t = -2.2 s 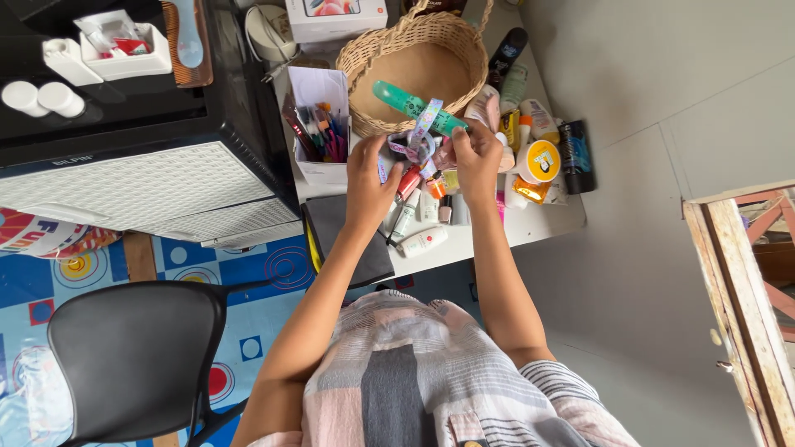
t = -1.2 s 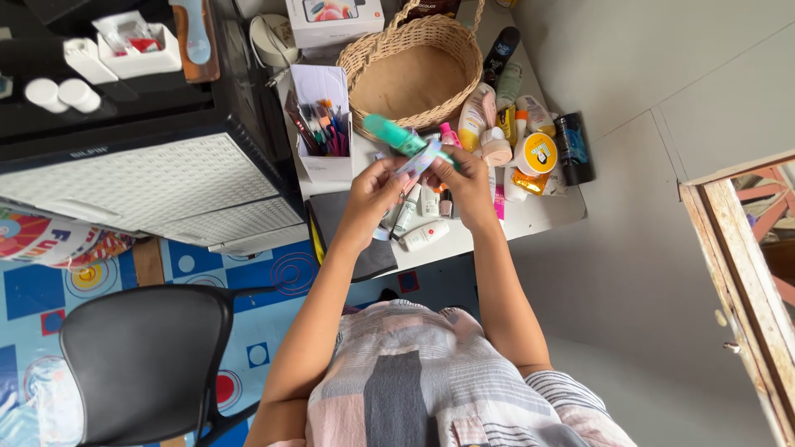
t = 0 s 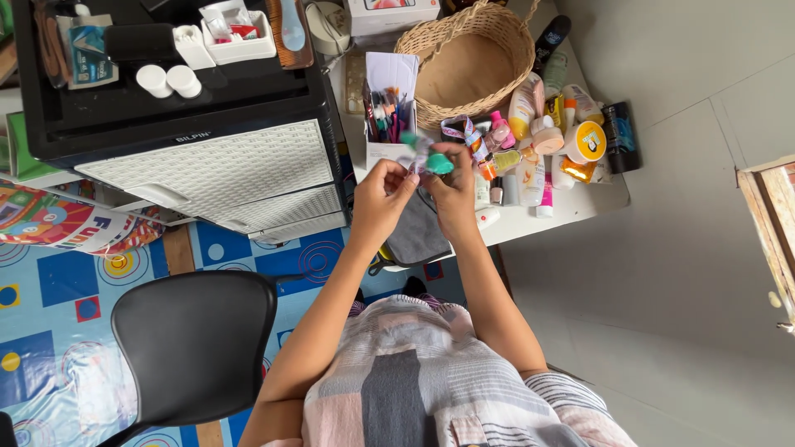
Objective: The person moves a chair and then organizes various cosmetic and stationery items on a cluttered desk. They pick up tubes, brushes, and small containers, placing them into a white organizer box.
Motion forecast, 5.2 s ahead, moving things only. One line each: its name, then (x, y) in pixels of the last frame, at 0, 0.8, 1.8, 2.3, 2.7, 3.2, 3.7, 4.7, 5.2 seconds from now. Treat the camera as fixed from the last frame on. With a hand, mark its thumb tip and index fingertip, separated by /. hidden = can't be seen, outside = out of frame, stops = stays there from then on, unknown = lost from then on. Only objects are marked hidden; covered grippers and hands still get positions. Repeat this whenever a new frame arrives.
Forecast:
green tube with lilac lanyard: (429, 158) (413, 191) (420, 187) (410, 205) (411, 204) (406, 202) (428, 172) (459, 153) (513, 130)
left hand: (418, 176)/(407, 176) (419, 180)/(414, 189) (425, 192)/(416, 197) (413, 180)/(408, 186) (414, 174)/(415, 175) (387, 179)/(384, 185) (376, 178)/(374, 182) (460, 178)/(461, 181) (469, 182)/(469, 185)
right hand: (421, 173)/(437, 146) (422, 186)/(443, 175) (454, 184)/(454, 177) (461, 173)/(460, 165) (418, 212)/(418, 201) (391, 212)/(403, 185) (421, 210)/(426, 173) (457, 174)/(488, 143) (507, 156)/(529, 132)

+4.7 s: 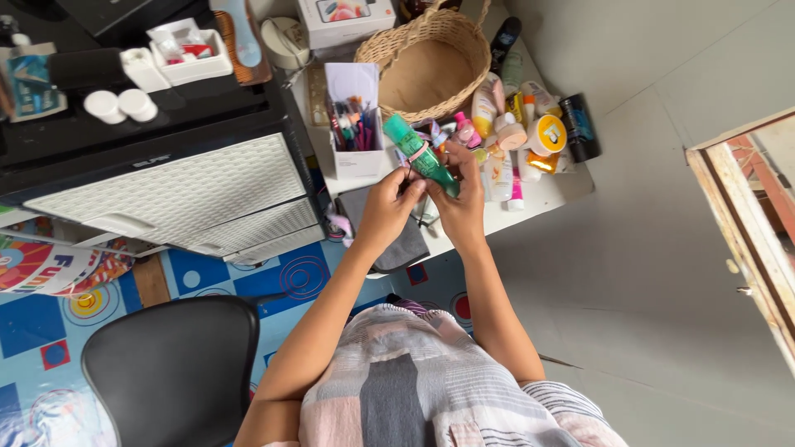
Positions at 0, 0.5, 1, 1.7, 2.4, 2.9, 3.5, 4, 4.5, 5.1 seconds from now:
green tube with lilac lanyard: (421, 156) (471, 130) (464, 166) (453, 166) (460, 130) (479, 132) (433, 222) (469, 134) (444, 147) (432, 214)
left hand: (425, 181)/(427, 183) (435, 184)/(435, 187) (420, 176)/(431, 192) (436, 192)/(440, 180) (426, 194)/(434, 196) (442, 195)/(453, 193) (400, 166)/(412, 154) (416, 230)/(421, 231) (453, 190)/(456, 197) (404, 185)/(428, 172)
right hand: (422, 178)/(448, 144) (468, 155)/(487, 130) (497, 169)/(478, 160) (460, 179)/(460, 165) (483, 144)/(468, 137) (501, 147)/(480, 141) (445, 209)/(450, 217) (495, 142)/(480, 140) (475, 155)/(464, 142) (451, 207)/(451, 208)

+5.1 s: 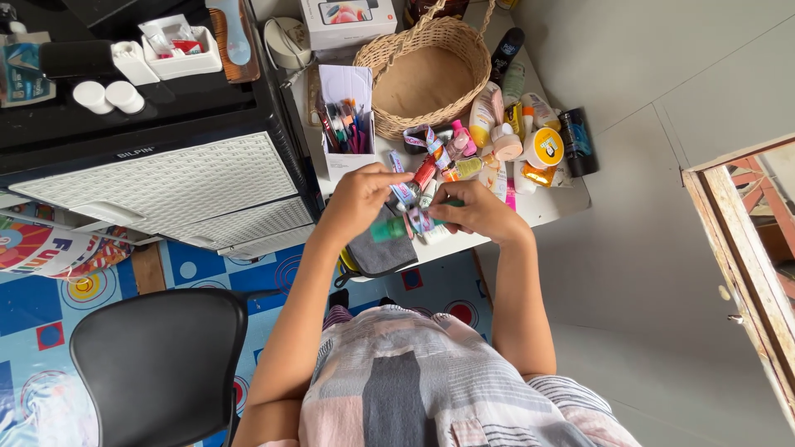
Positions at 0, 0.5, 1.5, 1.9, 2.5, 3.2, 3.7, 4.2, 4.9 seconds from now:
green tube with lilac lanyard: (412, 222) (439, 140) (432, 223) (432, 187) (425, 198) (439, 163) (418, 198) (389, 164) (362, 128)
left hand: (386, 190)/(410, 180) (416, 204)/(425, 154) (393, 193)/(408, 190) (390, 178)/(399, 181) (382, 174)/(399, 150) (404, 194)/(414, 190) (395, 185)/(405, 180) (373, 178)/(365, 144) (353, 136)/(348, 137)
right hand: (432, 216)/(433, 217) (458, 155)/(453, 155) (457, 199)/(459, 212) (436, 182)/(443, 186) (434, 190)/(444, 191) (473, 153)/(463, 170) (425, 189)/(431, 194) (386, 164)/(384, 156) (361, 123)/(364, 121)

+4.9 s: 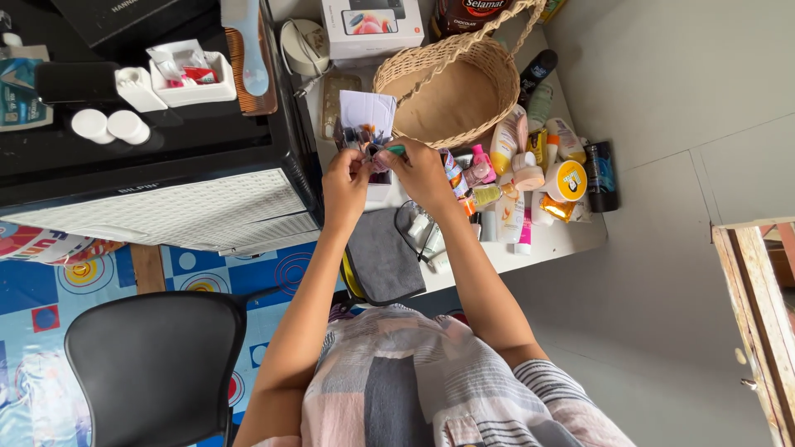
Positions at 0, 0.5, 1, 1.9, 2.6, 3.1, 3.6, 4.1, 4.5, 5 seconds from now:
orange tube with lilac lanyard: (458, 185) (458, 185) (458, 185) (458, 185) (461, 190) (477, 192) (503, 213) (500, 228) (515, 194) (485, 188)
left hand: (371, 161)/(366, 161) (378, 172)/(375, 171) (375, 190)/(378, 177) (396, 192)/(403, 179) (442, 228)/(450, 221) (459, 205)/(462, 150) (434, 208)/(448, 181) (487, 244)/(497, 215) (478, 249)/(474, 211) (464, 234)/(461, 230)
right hand: (382, 152)/(385, 149) (387, 148)/(400, 160) (381, 154)/(395, 154) (414, 170)/(410, 157) (466, 201)/(473, 193) (497, 201)/(488, 181) (533, 212)/(522, 203) (527, 227)/(514, 210) (515, 218)/(518, 186) (468, 231)/(478, 194)

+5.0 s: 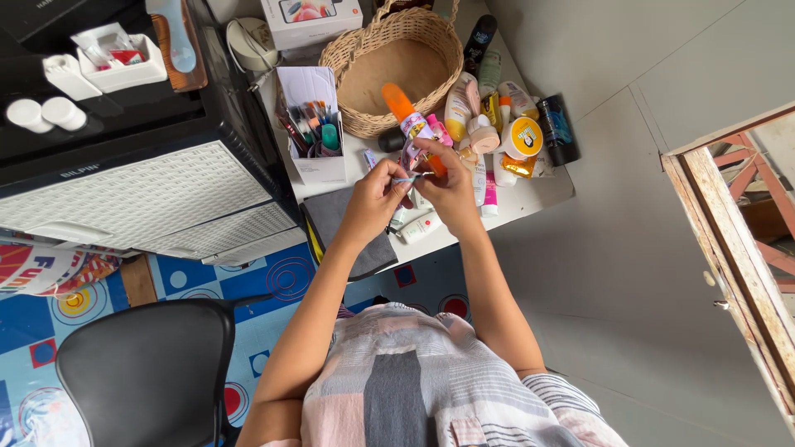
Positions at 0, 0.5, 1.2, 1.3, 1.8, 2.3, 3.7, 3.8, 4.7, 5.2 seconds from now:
orange tube with lilac lanyard: (415, 128) (396, 141) (382, 156) (381, 160) (386, 142) (376, 156) (383, 144) (385, 140) (391, 211) (394, 138)
left hand: (409, 182)/(407, 180) (412, 199)/(398, 193) (398, 195)/(387, 194) (397, 199)/(385, 197) (372, 191)/(362, 200) (383, 188)/(370, 133) (389, 206)/(387, 214) (393, 207)/(391, 218) (341, 157)/(352, 167) (379, 200)/(390, 203)
right hand: (416, 183)/(418, 142) (404, 173)/(401, 149) (390, 175)/(391, 170) (393, 171)/(393, 169) (421, 151)/(399, 156) (404, 177)/(390, 172) (408, 165)/(416, 143) (407, 163)/(417, 140) (427, 200)/(421, 179) (423, 156)/(431, 134)

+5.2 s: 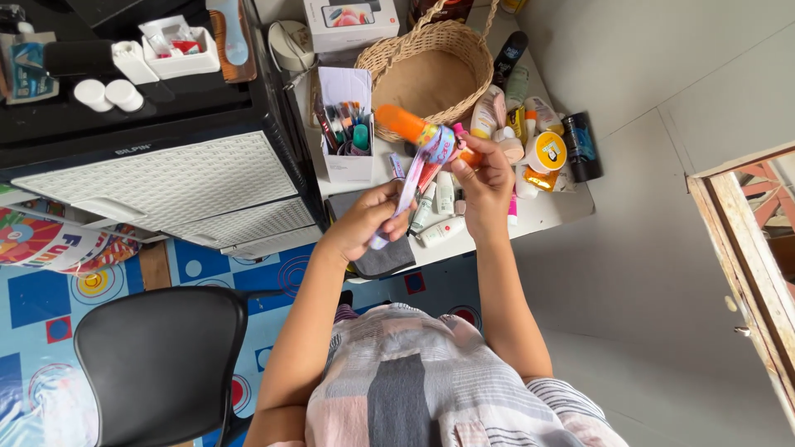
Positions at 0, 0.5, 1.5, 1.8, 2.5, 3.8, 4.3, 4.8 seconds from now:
orange tube with lilac lanyard: (430, 137) (425, 172) (379, 158) (357, 136) (350, 129) (338, 133) stops
black hair tie: (393, 194) (393, 194) (393, 194) (393, 194) (393, 194) (393, 194) (402, 185) (391, 134)
left hand: (408, 197)/(418, 201) (393, 179)/(396, 179) (375, 170)/(371, 175) (363, 149)/(357, 149) (353, 151)/(349, 149) (348, 158)/(353, 150) (388, 194)/(388, 173) (393, 156)/(394, 162)
right hand: (454, 157)/(464, 137) (439, 175)/(431, 163) (401, 169)/(399, 160) (379, 138)/(367, 128) (354, 140)/(352, 121) (409, 170)/(405, 163) (411, 182)/(411, 178) (402, 124)/(397, 110)

